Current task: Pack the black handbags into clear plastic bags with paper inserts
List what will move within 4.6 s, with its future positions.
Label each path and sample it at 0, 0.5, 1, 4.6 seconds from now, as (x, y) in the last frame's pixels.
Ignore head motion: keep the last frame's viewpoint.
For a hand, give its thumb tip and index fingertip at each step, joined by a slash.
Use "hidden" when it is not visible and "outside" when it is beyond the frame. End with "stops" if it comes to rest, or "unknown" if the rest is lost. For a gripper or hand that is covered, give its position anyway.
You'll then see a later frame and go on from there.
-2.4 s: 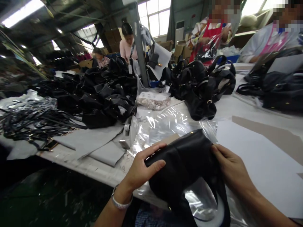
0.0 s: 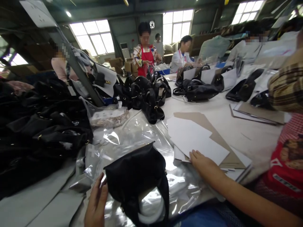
black handbag: (135, 175) (136, 176) (136, 181) (142, 163)
white paper insert: (196, 139) (194, 139) (180, 120) hidden
left hand: (105, 183)/(102, 174) (107, 195)/(98, 182) (101, 200)/(99, 179) (136, 166)/(136, 157)
right hand: (196, 159)/(189, 155) (198, 161)/(200, 165) (213, 149)/(207, 138) (133, 144)/(131, 158)

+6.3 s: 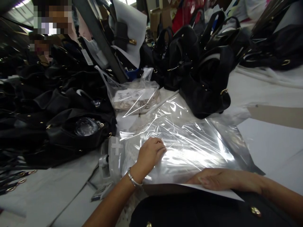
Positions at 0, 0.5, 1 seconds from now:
clear plastic bag: (182, 148) (180, 142) (181, 136)
left hand: (166, 149)/(166, 150) (170, 150)/(169, 144) (175, 150)/(177, 154)

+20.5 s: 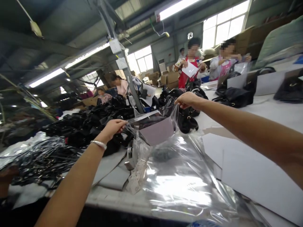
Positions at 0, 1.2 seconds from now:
black handbag: (154, 123) (177, 154)
white paper insert: (158, 132) (175, 163)
clear plastic bag: (154, 126) (175, 155)
left hand: (129, 122)/(126, 126) (169, 142)/(171, 134)
right hand: (176, 102)/(176, 102) (180, 143)/(167, 127)

